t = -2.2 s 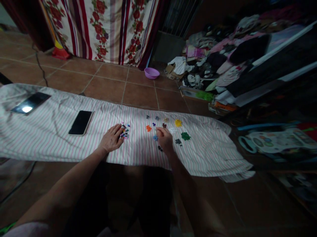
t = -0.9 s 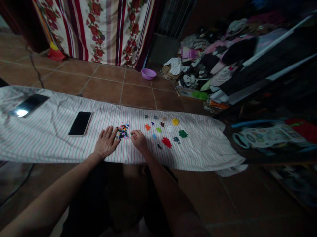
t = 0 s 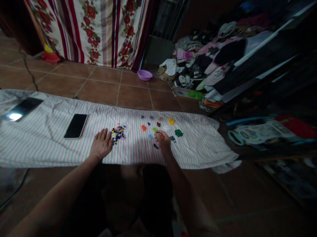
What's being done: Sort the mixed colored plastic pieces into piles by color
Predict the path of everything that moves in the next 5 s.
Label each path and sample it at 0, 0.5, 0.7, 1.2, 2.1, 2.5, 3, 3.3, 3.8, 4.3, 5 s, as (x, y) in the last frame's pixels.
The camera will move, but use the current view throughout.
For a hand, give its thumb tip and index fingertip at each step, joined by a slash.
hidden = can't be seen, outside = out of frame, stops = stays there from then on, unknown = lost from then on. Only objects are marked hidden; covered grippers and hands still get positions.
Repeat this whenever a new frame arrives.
pile of mixed colored plastic pieces: (118, 134) (118, 134) (118, 134) (118, 134) (126, 132) (119, 135) (120, 134) (123, 132) (121, 132) stops
left hand: (111, 140)/(111, 133) (118, 148)/(116, 133) (120, 146)/(117, 132) (121, 145)/(116, 129) (126, 138)/(129, 134) (115, 144)/(120, 135) (118, 142)/(120, 132) (123, 137)/(124, 127) (114, 142)/(118, 133) (111, 143)/(114, 135) (111, 143)/(114, 135)
right hand: (158, 134)/(156, 132) (185, 138)/(182, 136) (185, 135)/(184, 133) (171, 134)/(169, 132) (129, 145)/(126, 146) (130, 145)/(127, 146) (129, 145)/(127, 146) (130, 145)/(127, 145) (129, 145)/(127, 145) (127, 139)/(125, 138) (126, 140)/(124, 138)

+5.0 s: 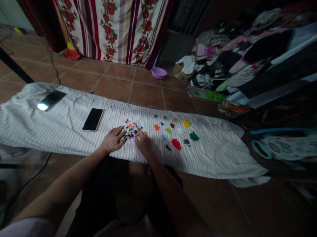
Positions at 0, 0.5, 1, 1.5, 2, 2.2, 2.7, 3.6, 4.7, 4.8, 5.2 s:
right hand: (138, 138)/(136, 136) (137, 138)/(136, 136) (137, 137)/(137, 136) (145, 135)/(146, 138) (181, 136)/(182, 138) (191, 138)/(192, 138) (200, 138)/(199, 137) (157, 136)/(154, 134) (130, 134)/(128, 134) (130, 133)/(128, 134) (133, 133)/(130, 133)

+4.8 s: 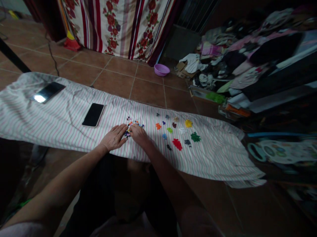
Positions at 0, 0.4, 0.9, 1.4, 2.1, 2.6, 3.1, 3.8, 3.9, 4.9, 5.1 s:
left hand: (127, 139)/(129, 128) (127, 139)/(127, 126) (127, 138)/(130, 130) (130, 137)/(131, 133) (132, 136)/(133, 129) (131, 136)/(134, 128) (131, 136)/(133, 127) (131, 136)/(133, 128) (131, 136)/(133, 127) (127, 135)/(125, 126) (127, 137)/(122, 126)
right hand: (131, 131)/(129, 131) (134, 131)/(131, 131) (140, 134)/(138, 132) (144, 137)/(142, 135) (159, 141)/(157, 140) (186, 144)/(185, 142) (202, 137)/(199, 135) (201, 138)/(198, 135) (202, 137)/(198, 134) (142, 138)/(137, 133) (146, 137)/(141, 134)

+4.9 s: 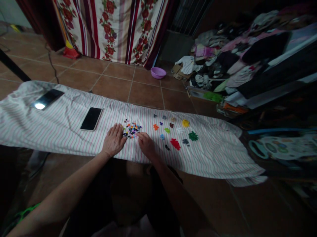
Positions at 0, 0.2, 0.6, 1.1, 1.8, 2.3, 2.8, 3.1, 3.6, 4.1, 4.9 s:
right hand: (140, 139)/(135, 135) (143, 137)/(138, 135) (136, 127)/(132, 125) (130, 124)/(128, 124) (136, 128)/(136, 126) (156, 129)/(154, 127) (159, 128)/(156, 126) (158, 128)/(155, 126) (144, 124)/(141, 123) (135, 123)/(134, 124) (151, 125)/(150, 125)

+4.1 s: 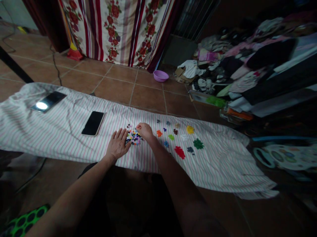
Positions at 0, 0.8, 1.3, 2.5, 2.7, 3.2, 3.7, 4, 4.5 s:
left hand: (130, 142)/(128, 132) (130, 142)/(128, 132) (130, 142)/(128, 131) (128, 140)/(128, 131) (127, 139)/(127, 131) (125, 138)/(124, 129) (123, 145)/(120, 134) (122, 147)/(121, 136) (122, 145)/(121, 136)
right hand: (138, 129)/(136, 129) (155, 131)/(153, 132) (163, 134)/(161, 132) (140, 143)/(139, 138) (136, 140)/(136, 133) (143, 134)/(141, 130) (137, 132)/(133, 126) (133, 128)/(129, 123) (139, 137)/(134, 134)

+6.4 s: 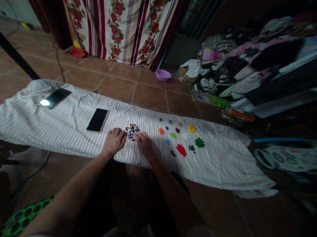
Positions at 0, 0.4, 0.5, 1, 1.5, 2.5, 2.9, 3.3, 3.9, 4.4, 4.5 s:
right hand: (136, 137)/(132, 135) (136, 137)/(133, 135) (135, 137)/(132, 135) (134, 137)/(132, 136) (139, 135)/(138, 135) (156, 142)/(155, 141) stops

